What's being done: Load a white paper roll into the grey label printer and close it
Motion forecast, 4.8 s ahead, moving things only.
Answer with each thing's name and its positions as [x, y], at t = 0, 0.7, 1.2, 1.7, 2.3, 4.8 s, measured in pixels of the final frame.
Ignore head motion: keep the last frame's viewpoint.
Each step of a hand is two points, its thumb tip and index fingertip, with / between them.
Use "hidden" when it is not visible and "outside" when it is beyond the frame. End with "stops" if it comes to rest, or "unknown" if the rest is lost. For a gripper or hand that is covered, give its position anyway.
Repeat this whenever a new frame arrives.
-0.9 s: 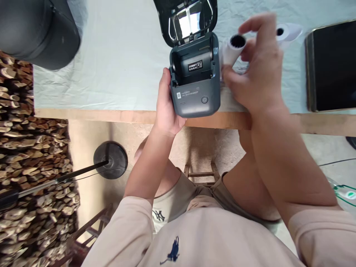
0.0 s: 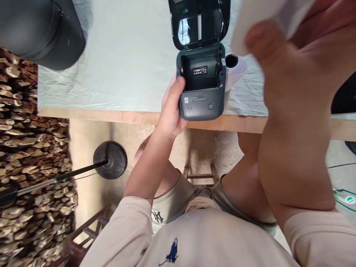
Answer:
grey label printer: [201, 83] [200, 85] [208, 85] [195, 88] [203, 87] [200, 82]
white paper roll with narrow core: [267, 19] [200, 84] [209, 101] [194, 108] [199, 105] hidden
left hand: [182, 71]/[198, 68] [188, 77]/[198, 75] [200, 95]/[195, 70] [182, 80]/[196, 78] [176, 76]/[194, 82] [176, 71]/[196, 71]
right hand: [231, 42]/[239, 8] [204, 94]/[206, 94] unknown

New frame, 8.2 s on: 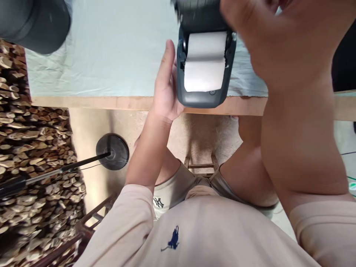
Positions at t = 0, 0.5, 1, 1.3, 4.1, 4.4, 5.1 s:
grey label printer: [205, 65] [207, 65] [202, 57] [195, 55] [196, 64] [192, 56] [207, 59]
white paper roll with narrow core: hidden hidden hidden outside [191, 89] [186, 79] [210, 53]
white paper roll with wide black core: [206, 49] [208, 54] outside outside hidden [235, 40] [235, 40]
left hand: [171, 36]/[214, 38] [179, 38]/[211, 39] [171, 38]/[203, 39] [165, 35]/[196, 37] unknown

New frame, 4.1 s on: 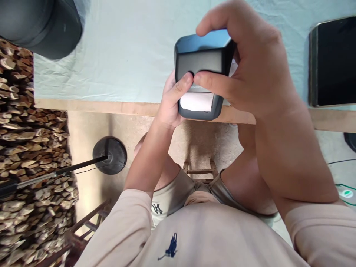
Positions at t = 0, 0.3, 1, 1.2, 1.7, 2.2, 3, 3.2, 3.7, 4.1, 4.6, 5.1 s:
grey label printer: [202, 78] [197, 70] [212, 75] [210, 76] [204, 73] [199, 70] [202, 70] [206, 74] [207, 76] [206, 77] [213, 74] [207, 85]
white paper roll with narrow core: [197, 99] [191, 90] [214, 69] [213, 67] [248, 46] [274, 31] [278, 27] [280, 25] [286, 21] stops
white paper roll with wide black core: hidden [237, 60] [237, 60] [237, 60] [237, 60] [237, 60] [228, 48] [223, 41] [206, 69] [199, 78] [204, 99] [198, 108]
right hand: [203, 79]/[199, 43] [243, 23]/outside unknown

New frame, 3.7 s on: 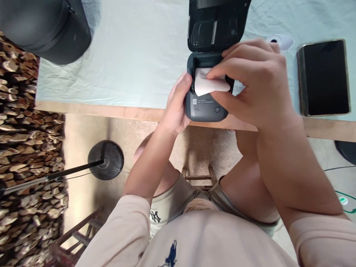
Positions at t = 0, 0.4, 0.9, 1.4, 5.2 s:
grey label printer: [209, 85] [209, 86] [215, 84] [209, 94] [206, 80]
white paper roll with wide black core: [210, 80] [205, 87] [210, 105] [204, 113] [197, 100]
left hand: [190, 68]/[206, 70] [205, 86]/[202, 74] [204, 92]/[206, 77] [155, 87]/[185, 92] [171, 72]/[196, 75]
right hand: [217, 87]/[209, 86] [232, 93]/[226, 60] [237, 18]/[222, 18] [209, 88]/[199, 75] [204, 73]/[203, 46]

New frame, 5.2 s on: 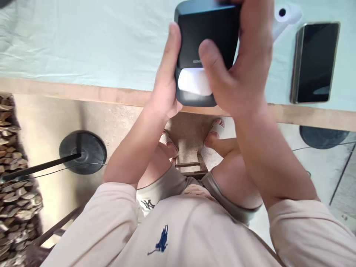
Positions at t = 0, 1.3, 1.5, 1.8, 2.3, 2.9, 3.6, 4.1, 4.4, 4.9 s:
grey label printer: [204, 56] [212, 59] [214, 60] [213, 60] [187, 36] [189, 38] [195, 44] [202, 47] [204, 49] [193, 41]
white paper roll with narrow core: [283, 20] [283, 20] [283, 20] [283, 20] [283, 20] [283, 20] outside [206, 43] [207, 47] [191, 36]
white paper roll with wide black core: [194, 80] [218, 50] [213, 64] [221, 56] outside [236, 27] stops
left hand: [159, 41]/[189, 51] [194, 35]/[212, 38] [199, 44]/[213, 42] [195, 41]/[211, 43] [145, 10]/[185, 12] [156, 15]/[191, 12] [168, 18]/[195, 31] [186, 22]/[198, 37] [189, 23]/[203, 32] [179, 22]/[195, 26]
right hand: [208, 39]/outside [228, 44]/[223, 39] [221, 66]/[214, 51] [231, 61]/[225, 31] [256, 4]/outside [277, 34]/outside outside [222, 39]/[204, 35] [223, 41]/[206, 34] [191, 64]/[189, 65]

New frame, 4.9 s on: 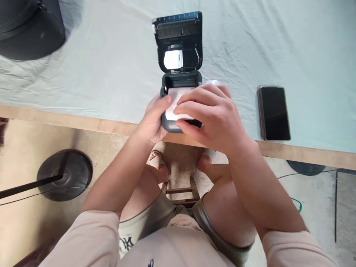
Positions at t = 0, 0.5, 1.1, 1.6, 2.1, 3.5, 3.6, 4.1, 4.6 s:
grey label printer: [181, 100] [190, 105] [184, 108] [184, 105] [189, 109] [185, 103] stops
white paper roll with narrow core: [179, 99] [190, 109] [182, 124] [181, 119] [191, 105] [246, 83] [240, 88] [248, 90] [248, 90]
white paper roll with wide black core: [212, 84] [212, 84] [212, 84] [212, 84] [212, 84] [212, 84] [212, 84] [211, 91] [213, 95]
left hand: [171, 90]/[183, 91] [191, 123]/[187, 93] [181, 100]/[185, 92] [165, 84]/[179, 88] [171, 86]/[186, 92] [165, 87]/[185, 89] [165, 87]/[185, 88] [164, 84]/[187, 89] [163, 84]/[186, 89]
right hand: [179, 117]/[177, 117] [230, 76]/[233, 37] [187, 108]/[185, 92] [191, 106]/[189, 85] [218, 80]/[224, 75] [231, 94]/[242, 75] [232, 94]/[242, 74] [205, 103]/[200, 94] [205, 104]/[204, 91]

